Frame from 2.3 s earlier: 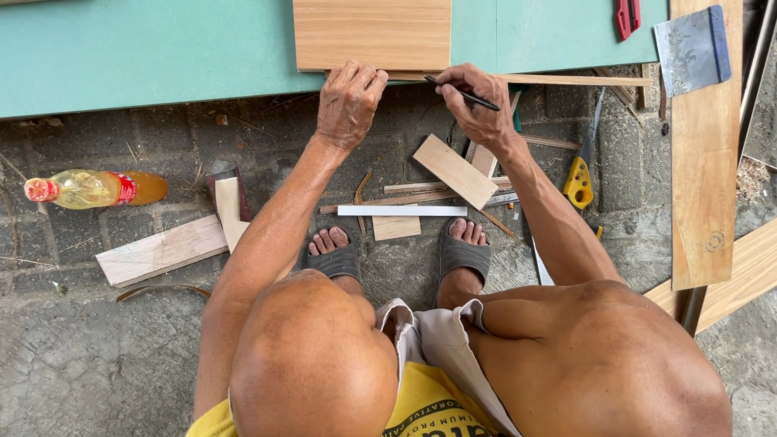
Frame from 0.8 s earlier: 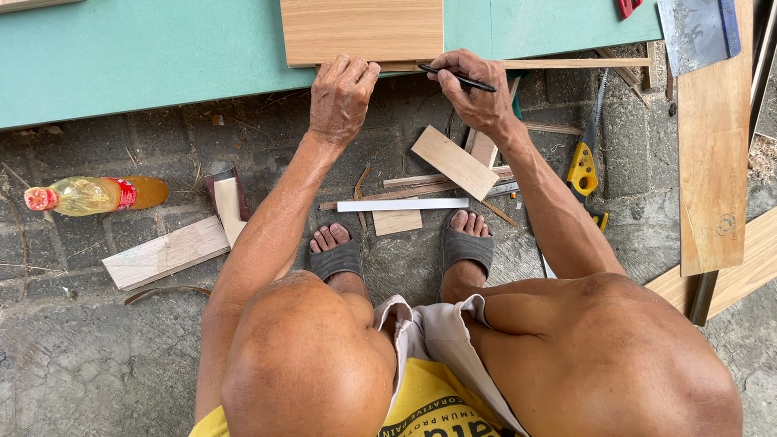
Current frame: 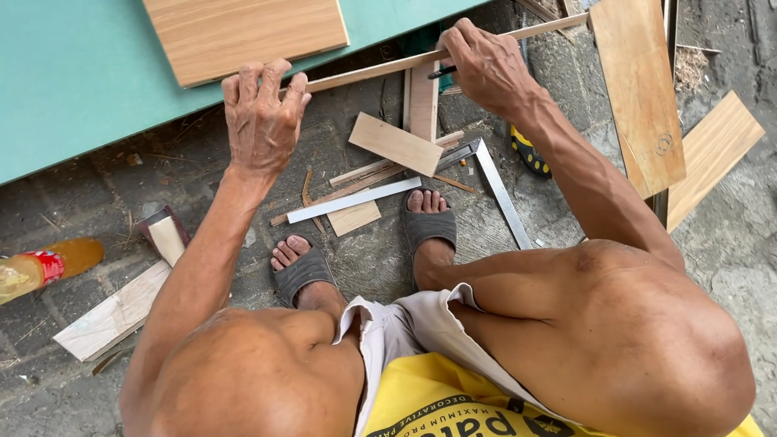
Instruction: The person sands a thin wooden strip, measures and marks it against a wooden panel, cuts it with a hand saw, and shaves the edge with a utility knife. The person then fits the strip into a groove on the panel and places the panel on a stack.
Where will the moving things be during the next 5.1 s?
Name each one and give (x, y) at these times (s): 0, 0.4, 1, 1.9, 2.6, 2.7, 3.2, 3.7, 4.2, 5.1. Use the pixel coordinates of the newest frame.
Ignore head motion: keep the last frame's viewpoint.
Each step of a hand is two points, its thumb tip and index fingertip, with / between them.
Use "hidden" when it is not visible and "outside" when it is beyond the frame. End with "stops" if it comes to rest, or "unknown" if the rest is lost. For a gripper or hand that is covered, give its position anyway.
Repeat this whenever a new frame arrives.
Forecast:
thin wooden strip: (419, 59) (372, 56) (342, 52) (384, 83) (388, 88) (388, 89) (383, 87) (388, 88) (392, 90) (377, 78)
black pen: (447, 70) (494, 171) (542, 176) (403, 184) (401, 188) (401, 189) (472, 179) (431, 180) (423, 180) (449, 183)
metal try square: (495, 182) (492, 180) (504, 154) (417, 173) (420, 178) (420, 179) (401, 175) (385, 179) (380, 182) (389, 187)
left hand: (306, 92)/(298, 71) (337, 137)/(345, 116) (332, 144)/(342, 116) (362, 182)/(372, 174) (365, 184)/(374, 179) (366, 183)/(374, 179) (359, 182)/(366, 173) (360, 185)/(366, 177) (360, 189)/(366, 181) (350, 184)/(356, 176)
right hand: (451, 48)/(450, 47) (486, 179)/(505, 166) (521, 174)/(535, 160) (396, 177)/(384, 151) (397, 179)/(384, 157) (397, 179)/(384, 158) (443, 151)/(433, 168) (405, 169)/(393, 159) (401, 170)/(388, 161) (435, 170)/(424, 157)

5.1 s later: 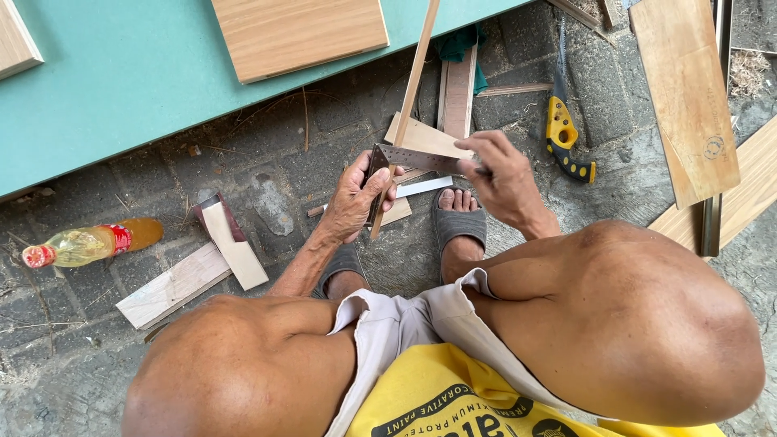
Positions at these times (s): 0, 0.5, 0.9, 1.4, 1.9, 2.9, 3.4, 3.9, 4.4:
thin wooden strip: (418, 70) (427, 65) (411, 63) outside outside (541, 9) outside outside outside
black pen: (482, 168) (479, 181) (541, 202) (542, 173) (553, 183) stops
metal try square: (425, 160) (430, 157) (526, 175) (541, 176) stops
yellow-handled hand saw: (561, 121) (561, 121) (561, 121) (561, 121) (570, 117) (610, 179) (534, 100) (524, 96) (522, 98)
left hand: (388, 170)/(393, 163) (370, 168)/(384, 162) (379, 161)/(385, 149) (347, 113)/(347, 101) outside (443, 20)/(441, 11) (495, 10)/outside outside outside
right hand: (469, 159)/(459, 147) (462, 187)/(465, 171) (522, 194)/(534, 185) (544, 178)/(561, 163) (561, 174)/(584, 156) (578, 205)/(609, 190) (526, 145)/(536, 123) (525, 135)/(527, 117) (527, 132)/(527, 115)

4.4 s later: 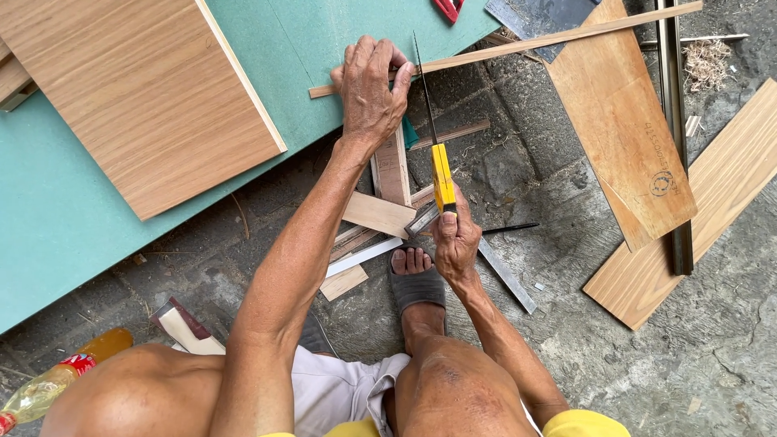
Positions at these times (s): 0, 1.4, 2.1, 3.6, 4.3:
thin wooden strip: (505, 50) (437, 64) (487, 52) (259, 69) (334, 74)
yellow-handled hand saw: (443, 170) (517, 182) (516, 173) stops
red utility knife: (448, 7) (448, 7) (448, 7) hidden (396, 145)
left hand: (409, 67)/(402, 71) (413, 70)/(406, 69) (409, 67)/(404, 63) (273, 136)/(266, 131) (310, 152)/(305, 149)
right hand: (450, 214)/(454, 183) (506, 216)/(522, 204) (492, 230)/(501, 220) unknown

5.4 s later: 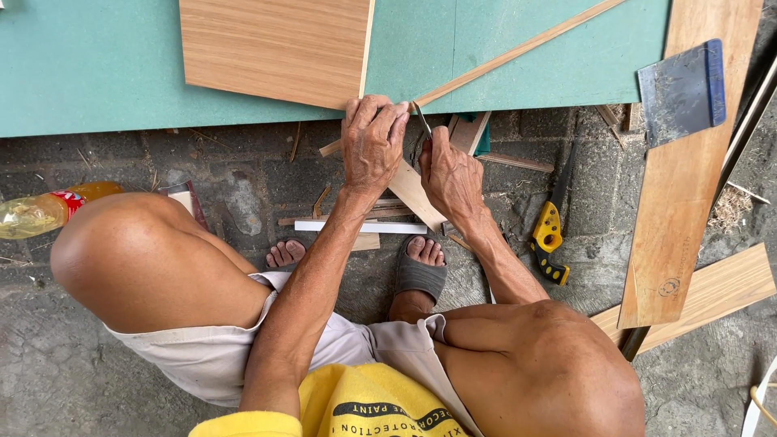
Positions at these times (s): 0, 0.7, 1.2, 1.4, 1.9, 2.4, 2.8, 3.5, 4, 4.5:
thin wooden strip: (480, 70) (468, 74) (468, 74) (467, 74) (468, 75) (465, 75) (464, 75) (470, 66) (479, 65) (477, 70)

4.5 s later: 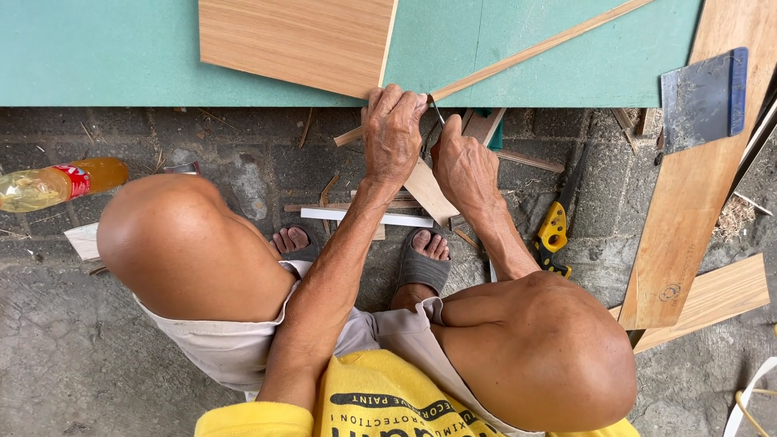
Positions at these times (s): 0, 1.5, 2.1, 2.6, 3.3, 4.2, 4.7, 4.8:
thin wooden strip: (500, 66) (505, 63) (500, 65) (499, 62) (515, 57) (501, 65) stops

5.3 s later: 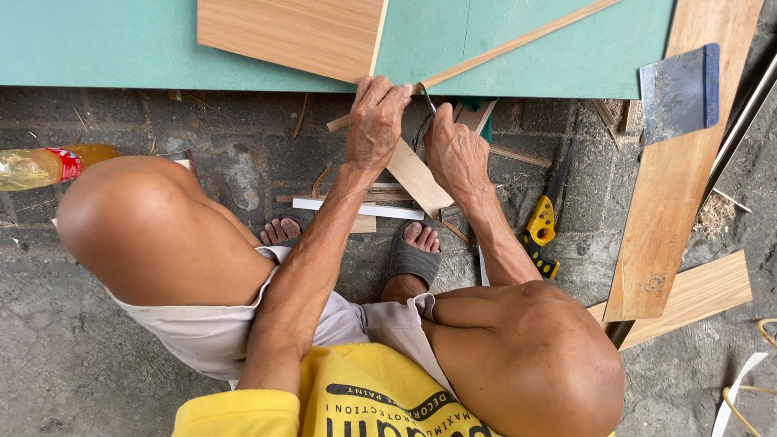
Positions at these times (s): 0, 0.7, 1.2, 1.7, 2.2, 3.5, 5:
thin wooden strip: (483, 57) (470, 60) (465, 59) (463, 62) (459, 60) (479, 49) (460, 57)

